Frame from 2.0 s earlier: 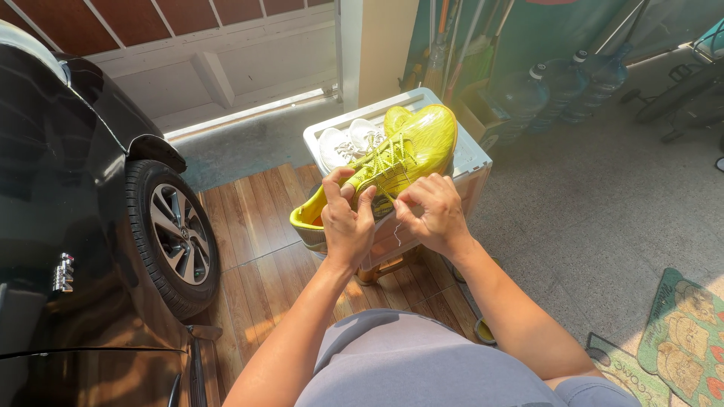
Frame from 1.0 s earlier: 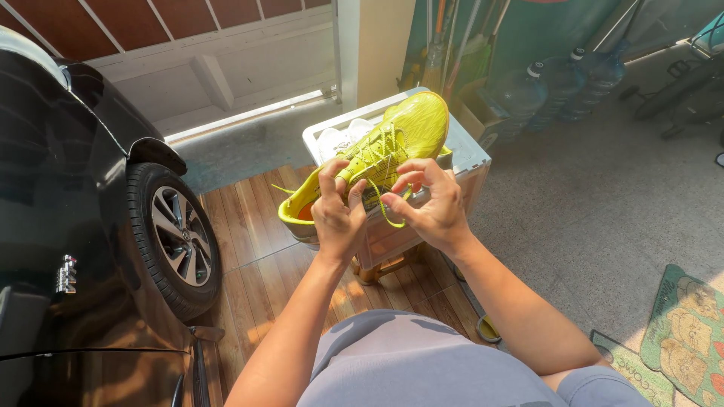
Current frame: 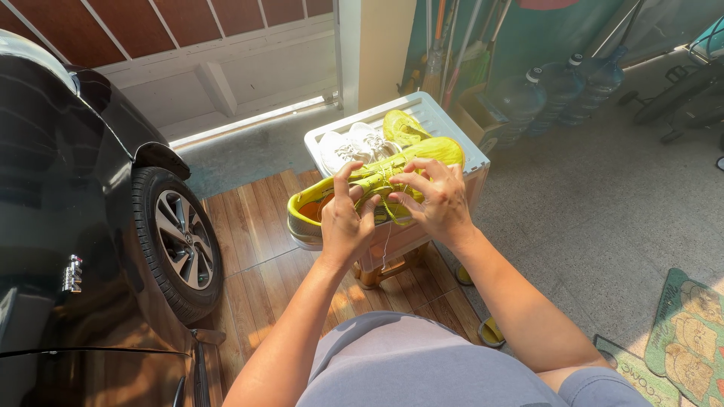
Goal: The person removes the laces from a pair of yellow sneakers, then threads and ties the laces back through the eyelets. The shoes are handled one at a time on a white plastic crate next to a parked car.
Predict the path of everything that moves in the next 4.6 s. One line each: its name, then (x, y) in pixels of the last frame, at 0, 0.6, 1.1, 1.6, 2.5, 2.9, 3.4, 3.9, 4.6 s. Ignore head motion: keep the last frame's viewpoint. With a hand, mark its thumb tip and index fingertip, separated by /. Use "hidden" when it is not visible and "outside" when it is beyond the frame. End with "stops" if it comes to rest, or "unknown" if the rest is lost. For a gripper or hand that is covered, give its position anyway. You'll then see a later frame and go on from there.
yellow sneaker: (379, 183) (380, 194) (396, 177) (379, 194) (385, 189) (384, 186) (389, 186) (393, 185) (399, 181)
yellow shoelace: (387, 185) (386, 187) (399, 185) (401, 190) (407, 189) (406, 184) (409, 186) (411, 183) (417, 183)
left hand: (373, 197)/(356, 161) (372, 188)/(347, 170) (351, 186)/(363, 187) (366, 192)/(380, 193) (366, 197)/(384, 191) (366, 196)/(380, 190) (374, 203)/(390, 196) (372, 203)/(390, 193) (381, 196)/(388, 192)
right hand: (393, 197)/(397, 180) (393, 200)/(402, 194) (400, 195)/(406, 192) (416, 183)/(411, 173) (408, 195)/(408, 189) (398, 210)/(399, 206) (395, 205)/(393, 203) stops

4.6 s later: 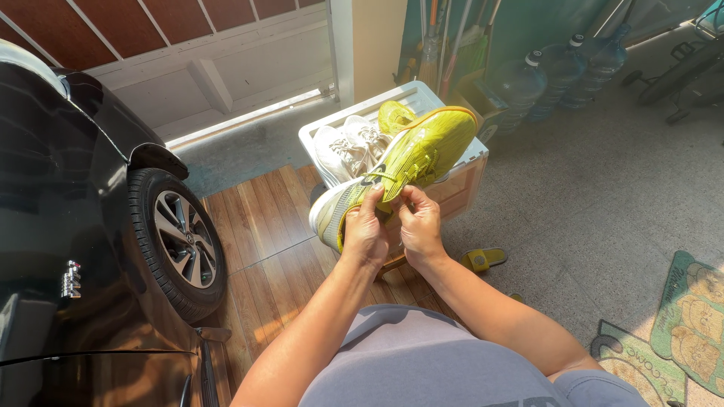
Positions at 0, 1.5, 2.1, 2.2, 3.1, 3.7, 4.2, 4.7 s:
yellow sneaker: (394, 173) (386, 228) (395, 240) (393, 240) (394, 240) (392, 239) (379, 235) (372, 203)
yellow shoelace: (412, 174) (401, 230) (401, 238) (402, 241) (393, 223) (401, 235) (397, 221) (376, 211)
left hand: (376, 189)/(382, 185) (379, 207)/(385, 223) (377, 211)/(385, 223) (376, 209)/(383, 221) (383, 215)/(388, 231) (378, 216)/(387, 232) (360, 212)/(371, 222) (360, 200)/(359, 201)
right hand: (393, 197)/(389, 192) (402, 217)/(395, 207) (392, 197)/(388, 178) (388, 221)/(379, 198) (391, 177)/(393, 174) (391, 209)/(394, 214) (402, 176)/(399, 164) (368, 212)/(382, 236)

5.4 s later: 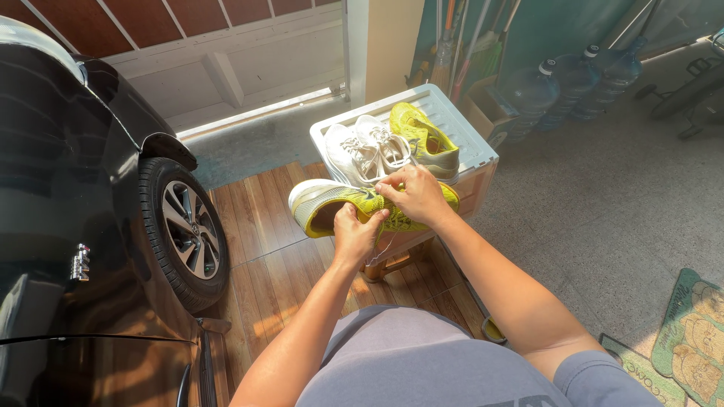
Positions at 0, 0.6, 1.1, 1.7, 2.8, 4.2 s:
yellow sneaker: (371, 208) (388, 216) (392, 230) (390, 222) (416, 222) (428, 242)
yellow shoelace: (387, 203) (414, 204) (409, 217) (395, 212) (425, 213) (433, 226)
left hand: (385, 211)/(375, 207) (383, 237)/(381, 210) (386, 230)/(383, 219) (387, 229)/(391, 202) (399, 200)/(389, 190) (410, 205)/(404, 197)
right hand: (379, 189)/(382, 185) (511, 98)/(508, 98) (411, 182)/(406, 177) (392, 225)/(392, 214) (418, 189)/(412, 180) (419, 200)/(412, 195)

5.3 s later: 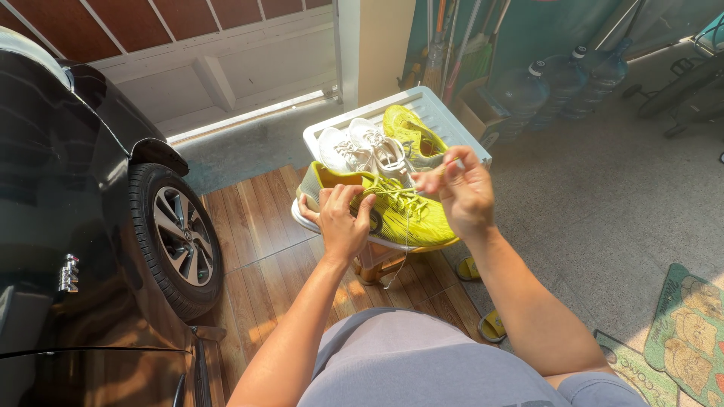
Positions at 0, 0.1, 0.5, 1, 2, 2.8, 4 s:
yellow sneaker: (385, 210) (371, 207) (368, 201) (361, 195) (377, 182) (353, 165) (384, 186)
yellow shoelace: (398, 197) (396, 197) (385, 195) (381, 187) (384, 177) (378, 173) (372, 188)
left hand: (374, 196)/(364, 193) (368, 198)/(359, 196) (368, 202)/(361, 198) (356, 195)/(351, 195) (383, 235)/(377, 211) (363, 195)/(352, 188) (392, 221)/(350, 192)
right hand: (450, 166)/(444, 164) (454, 159)/(445, 155) (395, 205)/(399, 200) (393, 199)/(395, 192) (397, 201)/(398, 191) (420, 166)/(413, 172) (382, 192)/(380, 193)

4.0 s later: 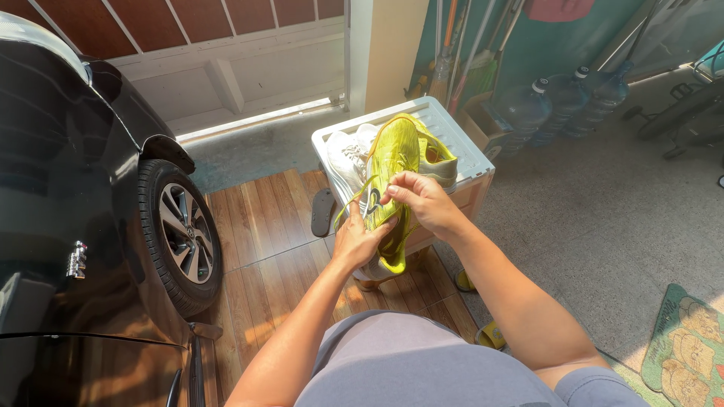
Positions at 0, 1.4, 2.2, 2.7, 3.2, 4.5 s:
yellow sneaker: (389, 187) (377, 166) (378, 166) (380, 161) (426, 156) (439, 161)
yellow sneaker: (434, 153) (434, 153) (434, 153) (434, 153) (434, 153) (433, 132)
yellow shoelace: (379, 187) (381, 168) (383, 164) (384, 157) (427, 146) (435, 154)
left hand: (396, 221)/(355, 191) (374, 198)/(360, 182) (375, 211)/(356, 182) (386, 203)/(358, 180) (433, 189)/(403, 166) (408, 185)/(387, 174)
right hand: (388, 191)/(386, 192) (408, 179)/(396, 185) (416, 204)/(405, 198) (415, 208)/(421, 183) (452, 185)/(447, 165) (460, 173)/(459, 162)

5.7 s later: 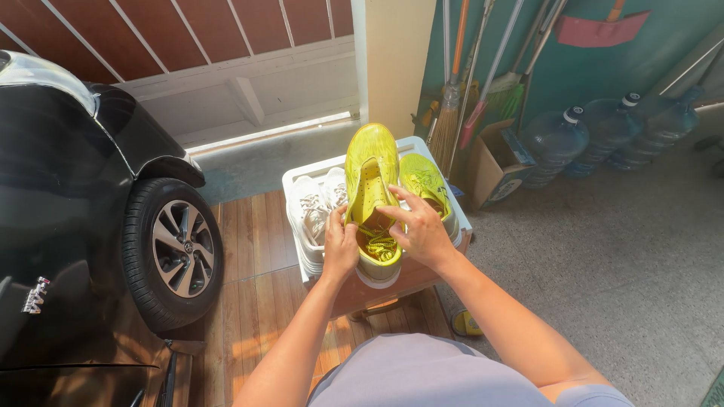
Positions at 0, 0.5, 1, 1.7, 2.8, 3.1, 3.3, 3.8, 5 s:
yellow sneaker: (373, 201) (309, 229) (282, 263) (274, 289) (269, 303) (255, 296) (252, 285) (268, 285) (266, 328)
yellow shoelace: (379, 244) (339, 274) (323, 315) (300, 310) (344, 319) (351, 312) (352, 304) (336, 319) (330, 337)
left hand: (351, 221)/(347, 204) (320, 255)/(303, 213) (304, 294)/(287, 238) (275, 301)/(276, 240) (283, 320)/(286, 250) (288, 323)/(268, 253) (296, 312)/(262, 251) (313, 303)/(271, 239) (310, 268)/(278, 228)
right hand: (395, 225)/(380, 206) (353, 259)/(348, 249) (318, 305)/(324, 294) (355, 263)/(342, 256) (361, 261)/(362, 251) (353, 245)/(365, 242) (334, 242)/(353, 236) (323, 257)/(332, 250) (319, 271)/(323, 264)

